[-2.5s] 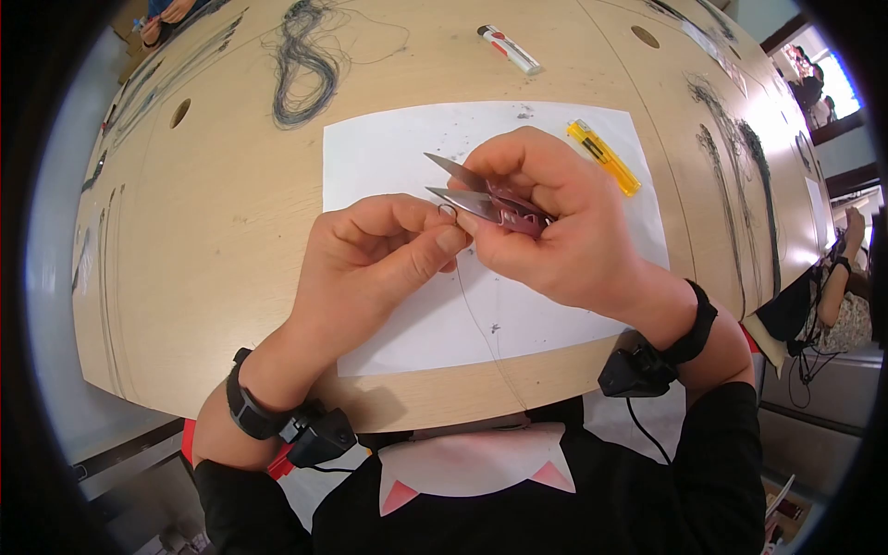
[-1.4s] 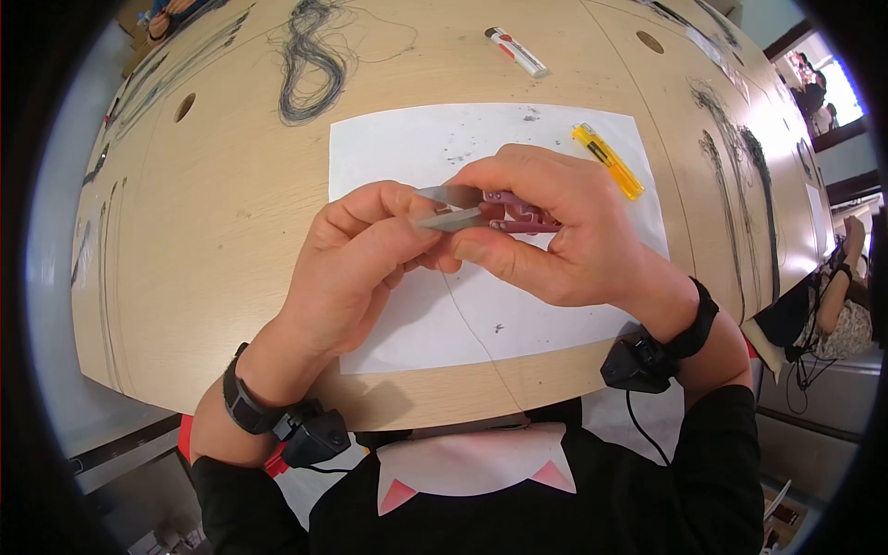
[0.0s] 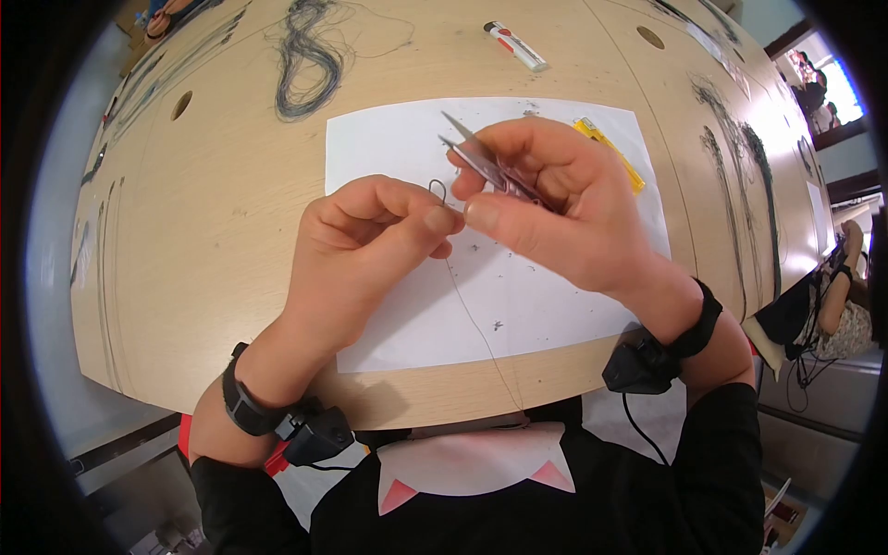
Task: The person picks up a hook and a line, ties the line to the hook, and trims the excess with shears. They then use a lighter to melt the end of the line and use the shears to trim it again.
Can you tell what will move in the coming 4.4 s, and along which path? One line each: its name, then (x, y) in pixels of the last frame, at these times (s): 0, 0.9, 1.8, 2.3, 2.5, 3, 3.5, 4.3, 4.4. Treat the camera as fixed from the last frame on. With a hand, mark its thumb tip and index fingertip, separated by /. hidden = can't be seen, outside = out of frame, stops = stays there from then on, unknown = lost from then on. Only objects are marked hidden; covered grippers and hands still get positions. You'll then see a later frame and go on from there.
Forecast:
pink thread shears: (494, 172) (529, 150) (521, 156) stops
yellow lighter: (610, 150) hidden (588, 94) (494, 197) (500, 199) (497, 211) (489, 129) (463, 183) (478, 193)
fishing hook with line: (440, 193) (435, 185) (432, 182) (441, 200) (449, 204) (445, 212) (416, 169) (401, 156) (404, 159)
left hand: (433, 220)/(440, 216) (435, 209)/(436, 212) (428, 205)/(433, 207) (434, 221)/(442, 220) (441, 225)/(446, 232) (435, 230)/(441, 233) (415, 190)/(428, 194) (406, 186)/(419, 181) (405, 184)/(417, 181)
right hand: (477, 201)/(470, 167) (531, 163)/(544, 155) (579, 108)/(577, 92) (456, 223)/(454, 202) (461, 212)/(466, 205) (464, 208)/(471, 208) (484, 154)/(459, 149) (483, 138)/(463, 194) (481, 143)/(468, 188)

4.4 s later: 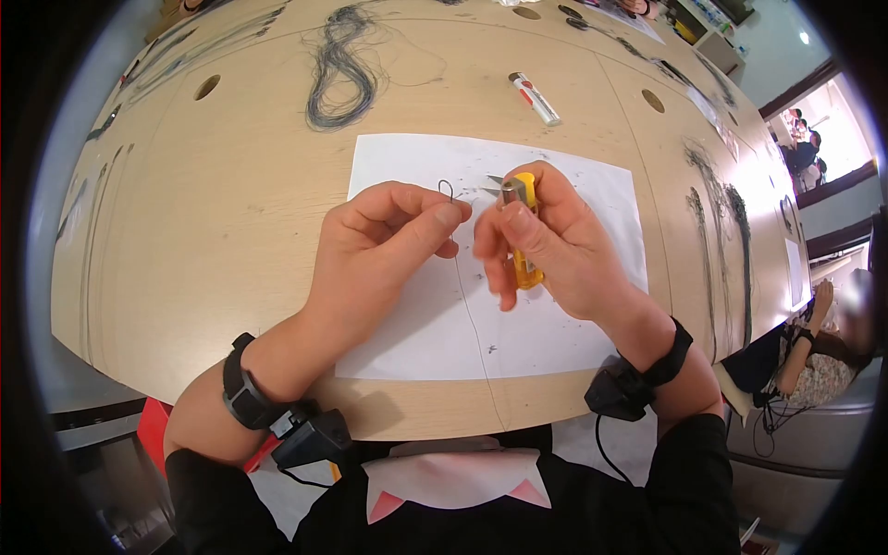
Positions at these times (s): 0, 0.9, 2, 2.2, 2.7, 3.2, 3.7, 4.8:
yellow lighter: (523, 229) (511, 245) (509, 248) (509, 248) (559, 196) (535, 243) (560, 219) (580, 170)
fishing hook with line: (447, 190) (471, 219) (472, 218) (472, 218) (470, 215) (485, 239) (479, 226) (473, 214)
left hand: (446, 212)/(454, 211) (460, 245)/(470, 242) (466, 241)/(471, 244) (465, 241)/(472, 243) (467, 241)/(472, 238) (474, 260)/(478, 258) (471, 250)/(473, 251) (465, 238)/(473, 238)
right hand: (519, 189)/(496, 224) (514, 193)/(504, 263) (515, 202)/(501, 253) (515, 204)/(501, 260) (536, 187)/(514, 218) (492, 252)/(509, 214) (517, 229)/(527, 187) (582, 169)/(587, 163)

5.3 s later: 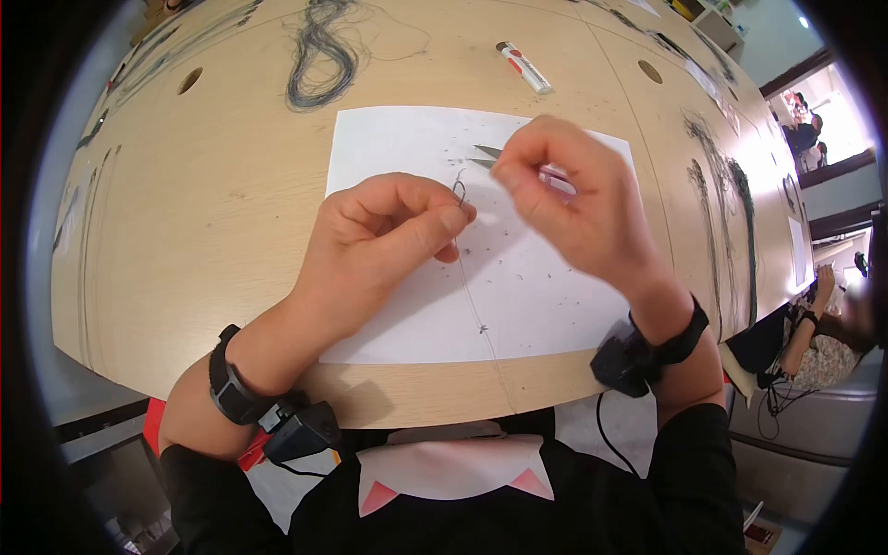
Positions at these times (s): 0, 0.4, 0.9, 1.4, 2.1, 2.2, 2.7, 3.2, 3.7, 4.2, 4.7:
pink thread shears: (544, 173) (528, 165) (495, 185) (484, 195) (480, 196) (478, 197) (472, 202) (471, 206) (472, 205) (507, 161) (502, 202)
fishing hook with line: (461, 193) (442, 172) (444, 172) (448, 186) hidden hidden hidden hidden (436, 185) (448, 193) (464, 212)
left hand: (449, 213)/(456, 216) (436, 195)/(445, 197) (417, 194)/(437, 190) (431, 204)/(446, 199) (432, 207)/(439, 202) (426, 212)/(438, 200) (431, 216)/(439, 202) (433, 210)/(442, 207) (427, 215)/(438, 198) (446, 217)/(449, 221) (455, 240)/(454, 235)
right hand: (505, 184)/(510, 167) (531, 174)/(544, 162) (476, 209)/(489, 160) (473, 223)/(477, 175) (470, 224)/(473, 181) (470, 225)/(473, 181) (472, 227)/(472, 187) (467, 234)/(467, 182) (467, 234)/(467, 189) (493, 200)/(495, 163) (485, 224)/(481, 176)

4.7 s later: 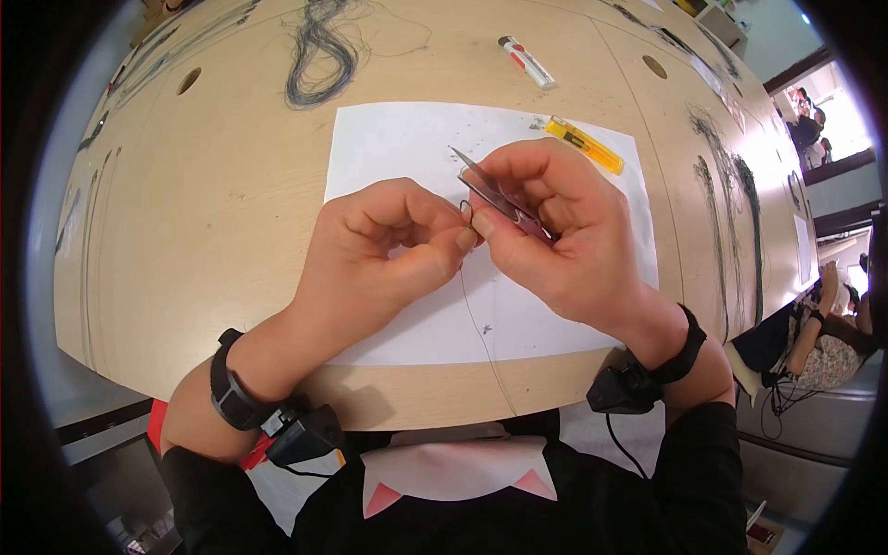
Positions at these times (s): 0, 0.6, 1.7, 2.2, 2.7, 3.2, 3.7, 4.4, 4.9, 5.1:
pink thread shears: (505, 203) (517, 202) (508, 179) (507, 178) (503, 186) (503, 198) (524, 149) (537, 168) stops
fishing hook with line: (466, 212) (470, 213) (461, 205) (463, 211) (459, 211) (462, 213) (444, 183) (392, 132) hidden hidden
left hand: (457, 242)/(456, 236) (461, 242)/(457, 242) (452, 235)/(449, 230) (453, 240)/(446, 236) (456, 236)/(447, 237) (457, 243)/(449, 241) (442, 210)/(443, 208) (399, 165)/(396, 167) unknown
right hand: (488, 225)/(484, 175) (492, 223)/(490, 179) (492, 202)/(488, 170) (488, 203)/(483, 177) (483, 213)/(482, 174) (481, 215)/(484, 181) (511, 168)/(526, 134) unknown

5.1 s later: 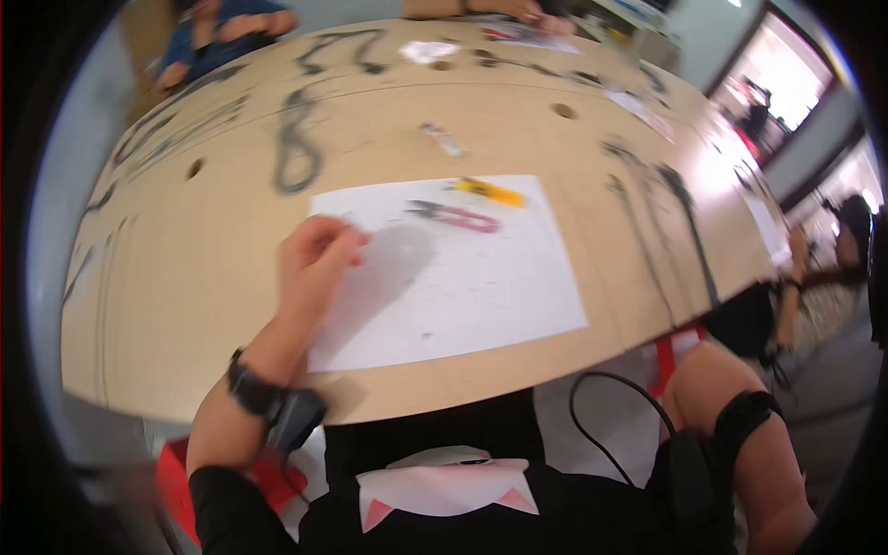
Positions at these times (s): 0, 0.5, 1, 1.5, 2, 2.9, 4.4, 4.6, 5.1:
fishing hook with line: hidden hidden hidden hidden hidden hidden hidden (376, 218) (84, 362)
left hand: (354, 236)/(357, 238) (362, 237)/(363, 243) (359, 233)/(359, 238) (362, 236)/(363, 240) (364, 234)/(362, 239) (368, 235)/(368, 242) (381, 241)/(378, 237) (364, 235)/(361, 231) (62, 297)/(68, 288)

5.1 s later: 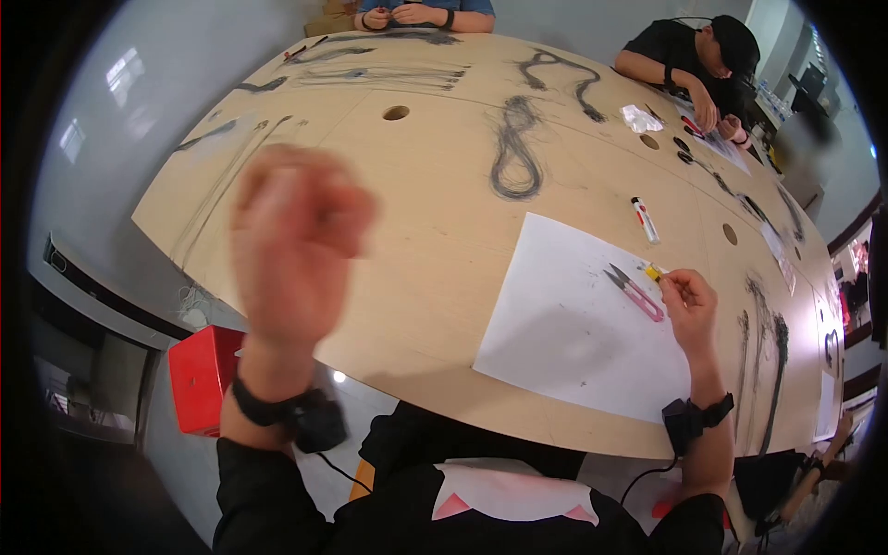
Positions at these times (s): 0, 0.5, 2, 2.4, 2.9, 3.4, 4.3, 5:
fishing hook with line: (207, 240) (49, 237) (291, 121) (282, 116) (291, 120) (299, 124) stops
left hand: (277, 168)/(304, 168) (50, 251)/(54, 242) (289, 145)/(285, 147) (282, 124)/(280, 125) (296, 122)/(295, 125) (249, 164)/(261, 159) (194, 275)/(209, 262) (191, 296)/(203, 282)
right hand: (666, 282)/(667, 283) (666, 278)/(666, 278) (668, 271)/(671, 275) (682, 283)/(684, 286) (686, 298)/(691, 300) (682, 291)/(686, 295) (681, 304)/(684, 306) (681, 301)/(683, 303)

